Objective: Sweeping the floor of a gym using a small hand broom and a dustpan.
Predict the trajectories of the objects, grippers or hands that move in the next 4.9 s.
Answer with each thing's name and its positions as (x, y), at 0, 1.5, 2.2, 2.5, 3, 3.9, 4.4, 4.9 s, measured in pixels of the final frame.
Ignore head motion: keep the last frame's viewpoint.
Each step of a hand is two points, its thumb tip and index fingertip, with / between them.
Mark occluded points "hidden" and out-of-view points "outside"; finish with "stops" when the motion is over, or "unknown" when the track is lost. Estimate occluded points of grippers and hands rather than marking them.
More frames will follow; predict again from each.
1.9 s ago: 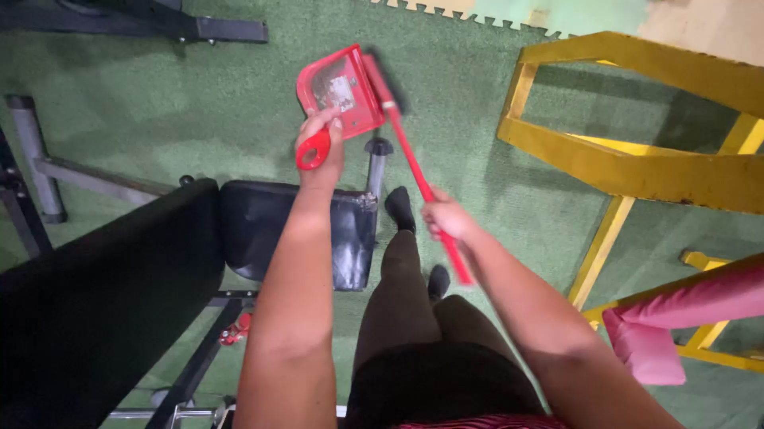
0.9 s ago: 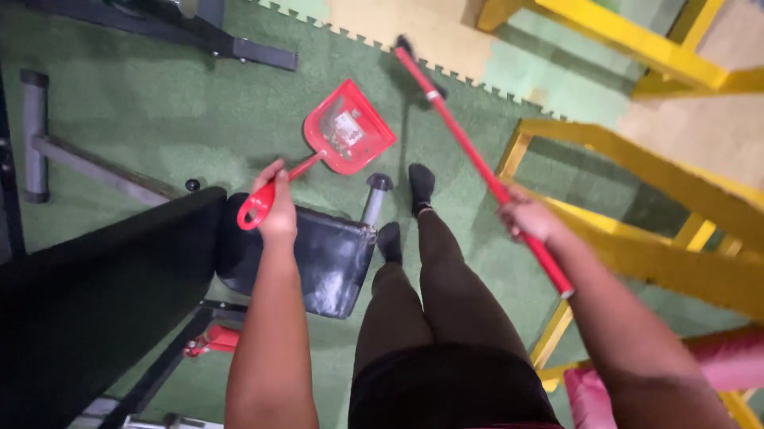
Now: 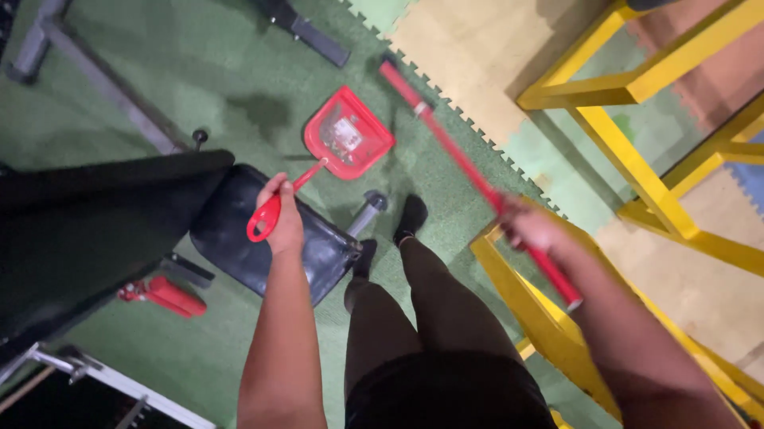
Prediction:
red long-handled dustpan: (345, 137) (284, 142) (223, 135) (222, 134) (235, 153) (293, 176) (356, 192) (381, 190)
red broom with black bristles: (463, 163) (365, 143) (314, 113) (271, 75) (188, 14) (219, 58) (363, 87) (300, 140)
left hand: (286, 185)/(282, 177) (264, 183)/(261, 178) (255, 174)/(242, 179) (271, 180)/(259, 177) (294, 187)/(284, 189) (384, 190)/(376, 203) (417, 181)/(408, 195) (468, 169)/(463, 184)
right hand: (498, 223)/(492, 192) (404, 182)/(394, 150) (353, 124)/(325, 105) (322, 76)/(301, 61) (225, 33)/(220, 26) (258, 63)/(265, 56) (388, 40)/(363, 69) (320, 127)/(297, 136)

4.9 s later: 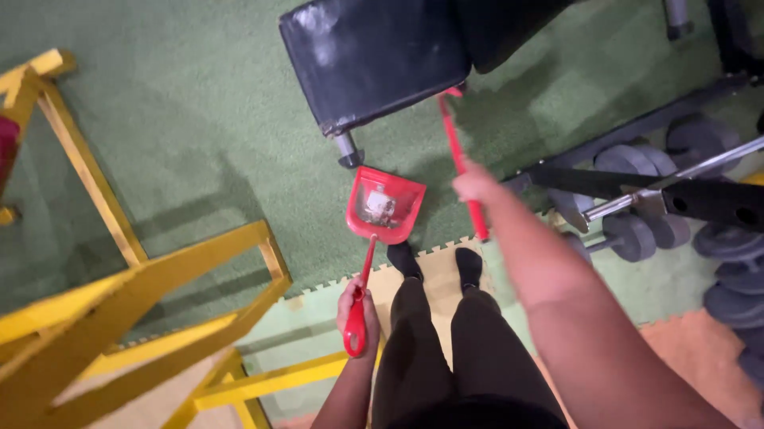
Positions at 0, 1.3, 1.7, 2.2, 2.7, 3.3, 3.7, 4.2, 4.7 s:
red long-handled dustpan: (383, 209) (389, 314) (397, 349) (416, 361) (471, 361) (542, 343) (528, 324) (534, 326) (587, 362)
red broom with black bristles: (458, 157) (485, 316) (506, 249) (523, 357) (533, 370) (652, 387) (542, 362) (550, 371) outside
left hand: (365, 291)/(355, 281) (397, 355)/(385, 341) (405, 400)/(392, 388) (415, 410)/(408, 397) (464, 400)/(459, 386) (511, 373)/(514, 360) (497, 341)/(509, 331) (490, 355)/(505, 342) (523, 381)/(538, 368)
right hand: (459, 183)/(461, 155) (517, 341)/(493, 312) (533, 286)/(530, 259) (561, 392)/(538, 355) (557, 405)/(539, 368) outside/(662, 405) (548, 401)/(542, 373) (548, 405)/(549, 373) outside

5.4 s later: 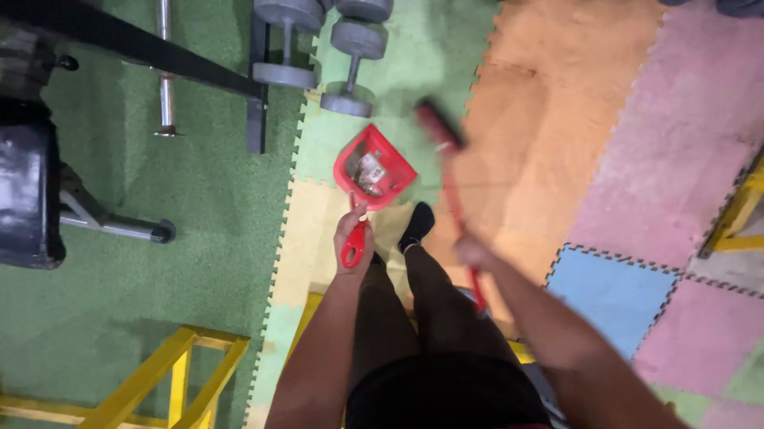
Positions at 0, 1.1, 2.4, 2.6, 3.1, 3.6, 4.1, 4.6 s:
red long-handled dustpan: (371, 172) (406, 180) (436, 94) (445, 71) (445, 68) (442, 89) (427, 110) (423, 129)
red broom with black bristles: (455, 203) (501, 237) (560, 6) outside (510, 13) (534, 23) (499, 103) (523, 17)
left hand: (366, 227)/(365, 207) (371, 216)/(365, 210) (431, 132)/(422, 130) (447, 115)/(441, 113) (459, 123)/(456, 121) (464, 109)/(459, 101) (436, 145)/(434, 142) (445, 154)/(442, 153)
right hand: (458, 250)/(458, 231) (532, 281)/(519, 255) (571, 27)/(568, 24) (552, 0)/outside (525, 55)/(522, 53) (572, 51)/(562, 54) (545, 130)/(526, 99) (563, 51)/(538, 46)

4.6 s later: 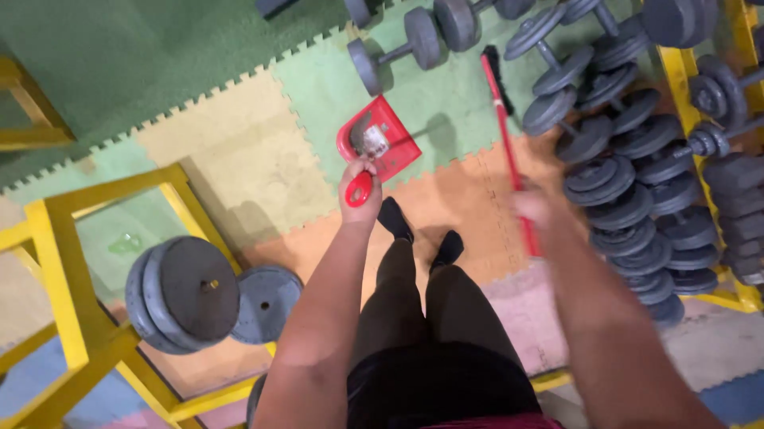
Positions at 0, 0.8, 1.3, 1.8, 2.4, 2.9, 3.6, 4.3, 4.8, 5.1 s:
red long-handled dustpan: (377, 142) (334, 161) (313, 173) (296, 220) (300, 235) (343, 280) (306, 298) (225, 294) (215, 294) (214, 290)
red broom with black bristles: (510, 153) (457, 169) (425, 164) (321, 39) (352, 147) (337, 148) (271, 119) (295, 199) (135, 107) (233, 153)
left hand: (372, 176)/(370, 172) (330, 202)/(326, 198) (293, 257)/(288, 260) (321, 287)/(320, 291) (332, 284)/(326, 286) (388, 324)/(383, 328) (348, 349)/(344, 357) (253, 303)/(249, 307) (246, 310)/(243, 315) (248, 304)/(244, 309)
right hand: (506, 199)/(499, 180) (467, 222)/(461, 210) (468, 196)/(449, 173) (352, 50)/(353, 48) (392, 132)/(376, 133) (380, 148)/(382, 146) (302, 108)/(289, 97) (327, 188)/(307, 177) (168, 103)/(152, 95) (275, 147)/(251, 141)

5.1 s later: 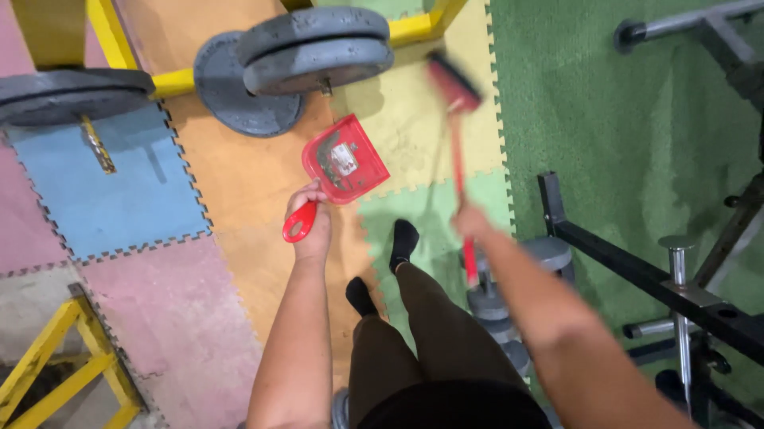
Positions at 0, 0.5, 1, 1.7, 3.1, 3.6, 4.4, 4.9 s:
red long-handled dustpan: (344, 161) (320, 183) (266, 197) (235, 228) (263, 251) (247, 344) (225, 378) (228, 385)
red broom with black bristles: (458, 167) (509, 181) (383, 161) (384, 237) (346, 248) (399, 182) (327, 294) (311, 357)
left hand: (321, 198)/(320, 199) (264, 252)/(255, 246) (240, 248)/(233, 246) (253, 278)/(213, 270) (267, 269)/(258, 272) (220, 408)/(229, 403) (220, 403)/(223, 396) (227, 405)/(230, 397)
right hand: (457, 216)/(465, 188) (524, 229)/(531, 198) (377, 214)/(381, 209) (421, 275)/(425, 245) (409, 266)/(397, 243) (438, 188)/(454, 192) (388, 330)/(381, 298) (351, 391)/(354, 372)

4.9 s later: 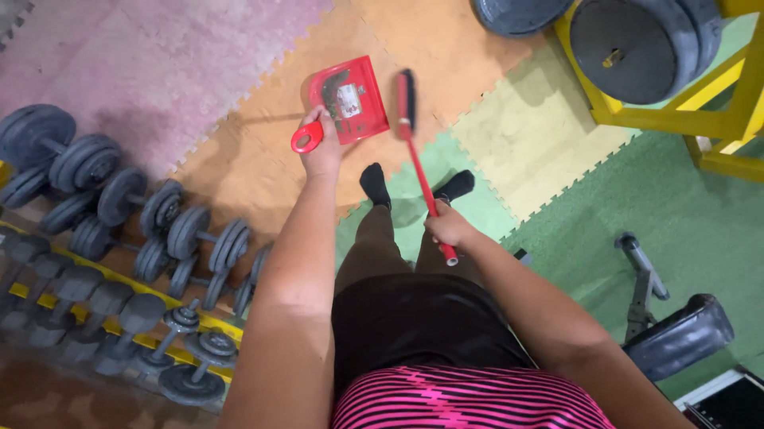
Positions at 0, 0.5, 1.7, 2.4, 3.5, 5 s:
red long-handled dustpan: (346, 102) (362, 40) outside outside outside outside
red broom with black bristles: (419, 170) (555, 154) outside outside outside outside
left hand: (326, 114)/(323, 111) (279, 45)/(279, 46) outside (236, 11)/(236, 13) outside outside
right hand: (427, 223)/(428, 215) (570, 211)/(568, 193) outside (490, 26)/(483, 1) outside outside

